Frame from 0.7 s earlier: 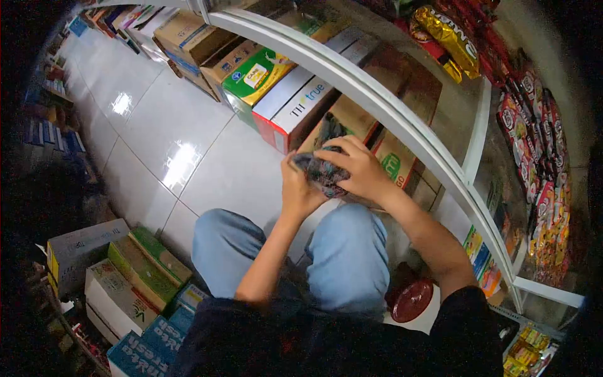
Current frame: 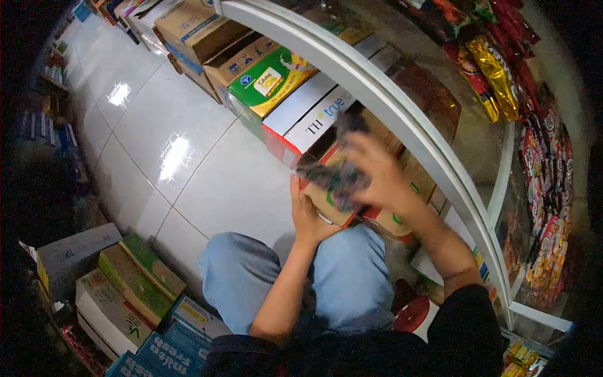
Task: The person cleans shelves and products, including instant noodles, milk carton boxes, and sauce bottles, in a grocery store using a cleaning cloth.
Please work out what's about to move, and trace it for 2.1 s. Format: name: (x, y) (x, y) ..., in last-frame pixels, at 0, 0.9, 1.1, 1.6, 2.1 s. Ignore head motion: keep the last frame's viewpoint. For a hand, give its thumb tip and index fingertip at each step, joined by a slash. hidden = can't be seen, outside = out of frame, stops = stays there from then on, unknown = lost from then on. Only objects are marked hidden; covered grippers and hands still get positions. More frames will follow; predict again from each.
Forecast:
dark gray patterned cleaning cloth: (339, 172) (387, 133) (396, 125) (321, 216) (301, 206)
left hand: (353, 215)/(312, 172) (357, 215)/(288, 188) (358, 215)/(287, 188) (336, 239)/(327, 222) (286, 193)/(298, 185)
right hand: (349, 185)/(342, 151) (371, 143)/(374, 128) (365, 153)/(369, 129) (344, 240)/(335, 211) (363, 187)/(361, 176)

